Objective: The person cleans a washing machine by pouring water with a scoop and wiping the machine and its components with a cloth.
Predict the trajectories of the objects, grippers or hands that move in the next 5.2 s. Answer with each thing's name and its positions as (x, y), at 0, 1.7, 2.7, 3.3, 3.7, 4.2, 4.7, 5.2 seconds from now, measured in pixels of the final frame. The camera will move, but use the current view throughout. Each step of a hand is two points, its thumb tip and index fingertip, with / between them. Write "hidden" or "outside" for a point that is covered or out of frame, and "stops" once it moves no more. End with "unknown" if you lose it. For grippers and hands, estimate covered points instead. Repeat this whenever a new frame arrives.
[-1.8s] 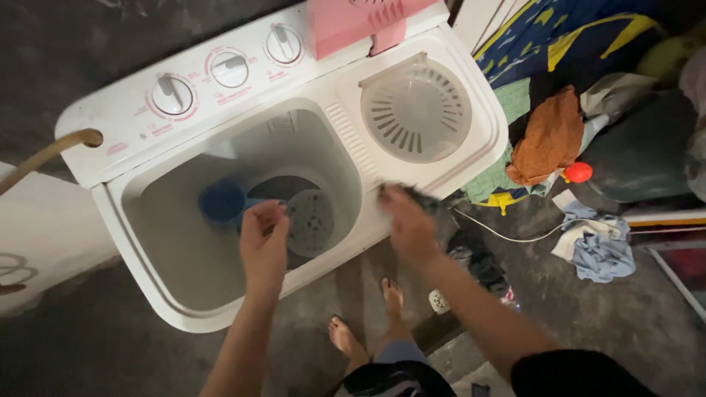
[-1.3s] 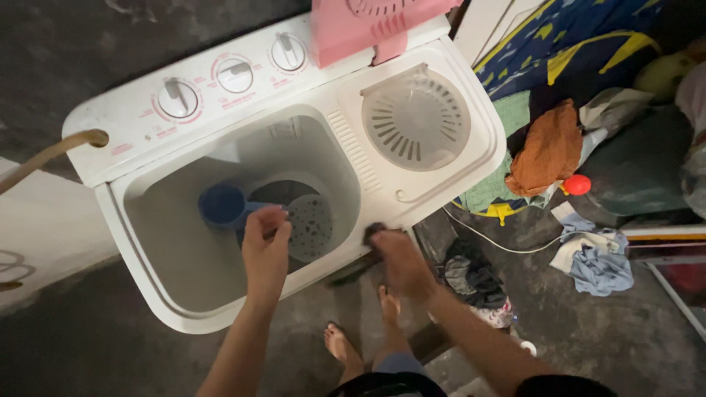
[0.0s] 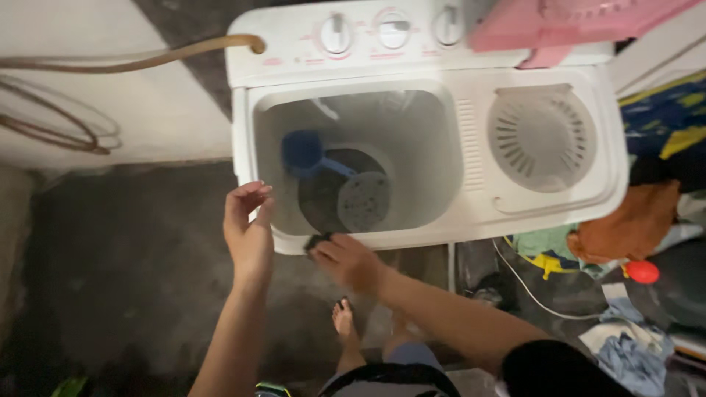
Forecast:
dark cleaning cloth: (318, 243) (452, 122) (465, 129) (340, 180) (308, 190) (289, 210) hidden hidden
pink spin dryer lid: (574, 19) outside (523, 140) (555, 144) stops
left hand: (269, 200)/(259, 186) (460, 121)/(431, 98) (474, 128)/(444, 119) (348, 188)/(320, 167) (319, 210)/(310, 183) (316, 200)/(312, 198) (321, 203)/(316, 204) (333, 219)/(327, 220)
right hand: (322, 259)/(317, 252) outside (567, 211)/(565, 190) (392, 193)/(375, 136) (332, 169)/(319, 146) (335, 187)/(338, 184) (337, 180)/(338, 179) (340, 185)/(349, 174)

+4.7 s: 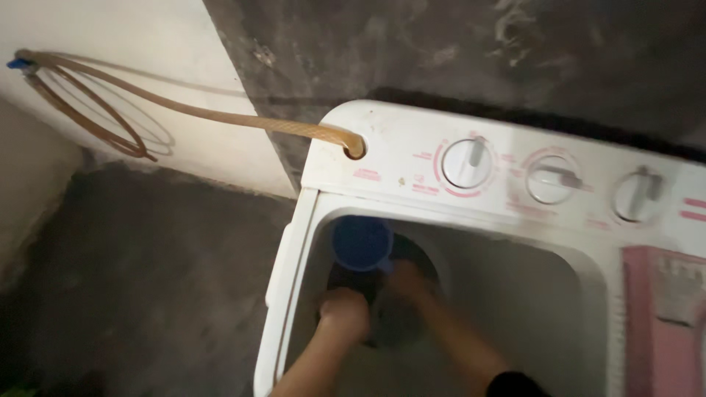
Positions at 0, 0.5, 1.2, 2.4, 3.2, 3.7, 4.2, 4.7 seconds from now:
blue plastic water scoop: (362, 243) (363, 261) (423, 245) (458, 344) (547, 313) (363, 252) (354, 228) (362, 220)
left hand: (357, 320)/(350, 315) (366, 349)/(358, 344) (350, 351)/(346, 336) (350, 331)/(341, 316) (368, 331)/(362, 320) (359, 318)/(351, 316) (367, 298)/(359, 298) (370, 272)/(363, 267)
right hand: (381, 275)/(383, 272) (388, 305)/(403, 294) (420, 264)/(422, 272) (498, 310)/(488, 315) (602, 382)/(616, 373) (389, 294)/(391, 287) (365, 287)/(367, 283) (363, 260)/(363, 259)

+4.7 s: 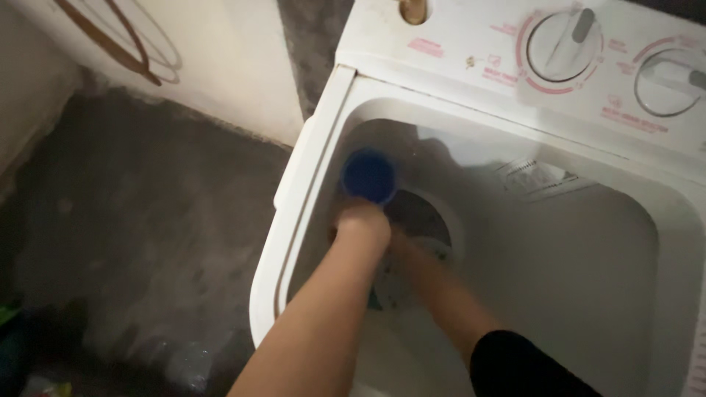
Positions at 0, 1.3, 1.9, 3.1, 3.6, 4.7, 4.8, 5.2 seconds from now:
dark cleaning cloth: hidden (474, 126) (445, 79) (483, 151) (601, 201) (522, 330) (465, 292) (368, 172)
left hand: (373, 232)/(364, 226) (391, 282)/(361, 244) (361, 223)/(363, 216) (343, 228)/(343, 228) (349, 227)/(348, 218) (376, 285)/(378, 251) (406, 313)/(412, 254) (368, 188)/(360, 179)
right hand: (363, 223)/(363, 224) (480, 129)/(481, 118) (500, 91)/(480, 62) (484, 162)/(472, 144) (645, 266)/(636, 224) (531, 320)/(498, 322) (486, 284)/(448, 269) (380, 189)/(378, 192)

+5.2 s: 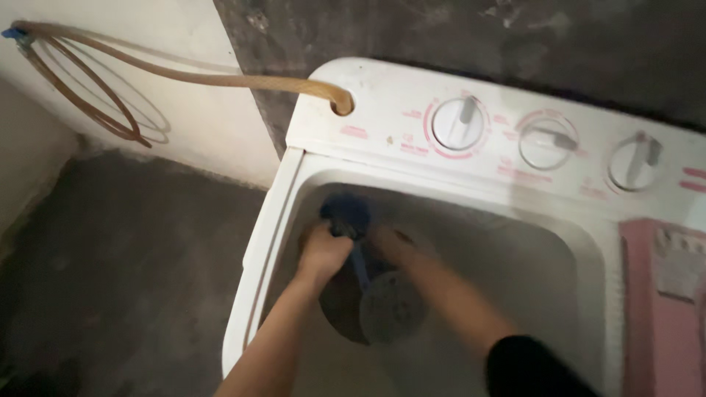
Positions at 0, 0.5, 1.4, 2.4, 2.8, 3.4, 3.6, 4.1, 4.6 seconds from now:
dark cleaning cloth: (344, 224) (341, 228) (346, 271) (367, 304) (346, 254) (336, 221) (328, 216) (338, 228) (309, 255)
blue plastic water scoop: (345, 211) (345, 212) (425, 271) (401, 289) (424, 288) (347, 216) (347, 207) (349, 209) (339, 214)
left hand: (344, 239)/(338, 230) (357, 232)/(342, 228) (339, 271)/(329, 273) (364, 251)/(349, 257) (361, 266)/(340, 267) (331, 242)/(328, 240) (332, 239)/(330, 239) (331, 245)/(328, 245) (274, 267)/(263, 253)
right hand: (361, 231)/(361, 232) (349, 257)/(351, 256) (434, 229)/(434, 242) outside/(432, 336) (457, 329)/(470, 319) (360, 264)/(366, 260) (356, 263)/(364, 258) (353, 247)/(360, 240) (363, 257)/(362, 223)

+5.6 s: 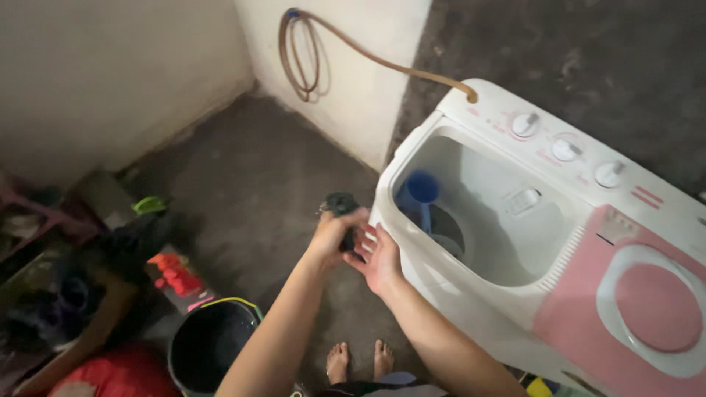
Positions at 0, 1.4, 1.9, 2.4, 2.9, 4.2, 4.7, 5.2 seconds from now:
dark cleaning cloth: (341, 212) (328, 257) (344, 241) (358, 227) (448, 227) (659, 246) (606, 188) (607, 178)
left hand: (355, 209)/(358, 209) (359, 250)/(335, 242) (338, 236)/(333, 235) (345, 234)/(344, 218) (454, 208)/(441, 215) (581, 268)/(594, 249) (487, 210)/(492, 201) (490, 214)/(495, 210)
right hand: (380, 224)/(363, 226) (329, 229)/(320, 221) (345, 233)/(344, 231) (359, 229)/(352, 221) (455, 235)/(465, 214) (653, 252)/(670, 250) (603, 202)/(619, 191) (602, 183)/(607, 177)

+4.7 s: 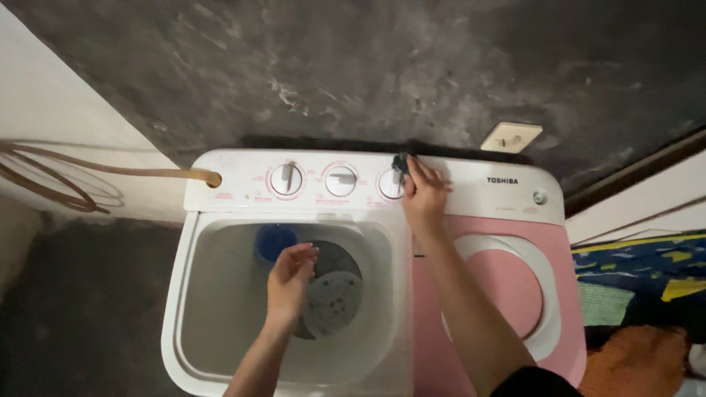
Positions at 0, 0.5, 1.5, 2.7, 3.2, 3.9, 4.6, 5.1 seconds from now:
dark cleaning cloth: (402, 164) (401, 148) (364, 197) (373, 178) (409, 201) (416, 188) (421, 181) (380, 185)
left hand: (308, 264)/(310, 248) (317, 262)/(322, 250) (296, 256)/(301, 248) (270, 267)/(277, 260) (283, 266)/(290, 258) (288, 265)/(295, 259) (304, 259)/(308, 251) (305, 263)/(309, 253)
right hand: (408, 179)/(413, 162) (400, 155)/(401, 145) (361, 220)/(362, 203) (365, 192)/(372, 181) (400, 206)/(409, 207) (413, 193)/(419, 185) (420, 178)/(427, 173) (372, 195)/(381, 195)

